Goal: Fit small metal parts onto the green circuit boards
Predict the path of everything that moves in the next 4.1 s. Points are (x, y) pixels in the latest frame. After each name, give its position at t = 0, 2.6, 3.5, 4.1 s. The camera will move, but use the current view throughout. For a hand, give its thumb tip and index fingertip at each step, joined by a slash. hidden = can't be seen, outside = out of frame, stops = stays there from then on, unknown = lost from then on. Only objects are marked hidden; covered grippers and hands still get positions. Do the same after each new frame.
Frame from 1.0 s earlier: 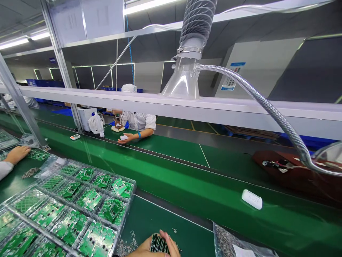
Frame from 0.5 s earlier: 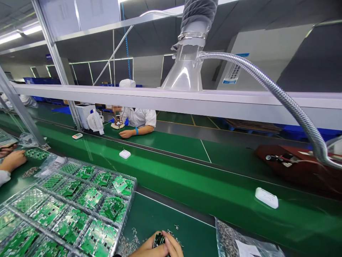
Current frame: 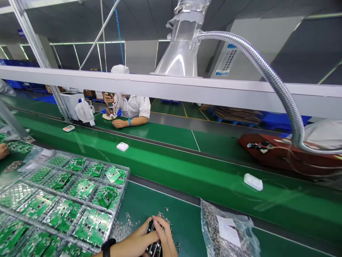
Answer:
stack of green circuit boards: (154, 239) (139, 201) (132, 184) (132, 184)
left hand: (163, 231)/(166, 223) (157, 233)/(162, 246) (158, 245)/(163, 242) (140, 193)/(146, 179)
right hand: (149, 245)/(152, 219) (141, 210)/(132, 194) (136, 204)/(138, 173) (177, 215)/(174, 211)

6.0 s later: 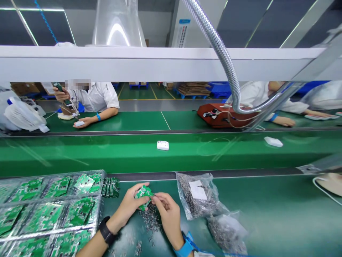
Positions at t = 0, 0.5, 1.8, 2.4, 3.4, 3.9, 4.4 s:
green circuit board: (144, 196) (146, 196) (145, 202) (145, 200) (144, 202) (131, 184) (131, 186)
left hand: (151, 195)/(150, 186) (151, 196)/(155, 192) (151, 201)/(155, 201) (150, 200)/(153, 199) (151, 201)/(154, 204) (138, 181)/(139, 179) (139, 180)/(139, 179)
right hand: (154, 196)/(154, 196) (155, 195)/(154, 197) (151, 199)/(153, 204) (152, 197)/(153, 202) (151, 197)/(152, 205) (158, 193)/(158, 197) (155, 197)/(149, 190)

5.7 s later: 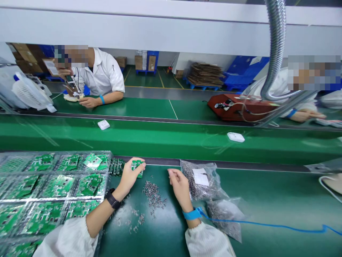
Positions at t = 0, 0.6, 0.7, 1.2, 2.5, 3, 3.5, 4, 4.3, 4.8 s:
right hand: (170, 170)/(168, 171) (127, 216)/(123, 210) (121, 220)/(117, 209) (119, 216)/(117, 214) (125, 210)/(120, 214) (122, 215)/(119, 217) (128, 212)/(121, 221) (125, 219)/(117, 215) (122, 220)/(117, 218) (123, 217)/(118, 219)

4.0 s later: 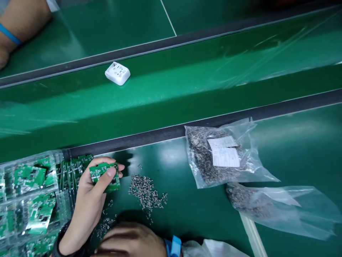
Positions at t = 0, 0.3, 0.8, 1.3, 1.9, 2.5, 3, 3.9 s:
green circuit board: (105, 176) (104, 177) (101, 178) (102, 181) (103, 186) (105, 190) (117, 194) (133, 190)
small metal part: hidden hidden hidden hidden hidden hidden (131, 200) (143, 189)
left hand: (116, 166)/(111, 163) (114, 166)/(110, 162) (112, 166)/(108, 160) (113, 171)/(111, 162) (113, 176)/(112, 165) (117, 182)/(116, 170) (131, 190)/(135, 173) (139, 197)/(146, 173)
right hand: outside outside/(94, 256) (101, 253)/(95, 253) (103, 247)/(98, 249) (102, 251)/(96, 248) (108, 234)/(97, 237) (134, 205)/(137, 201) (144, 192)/(148, 192)

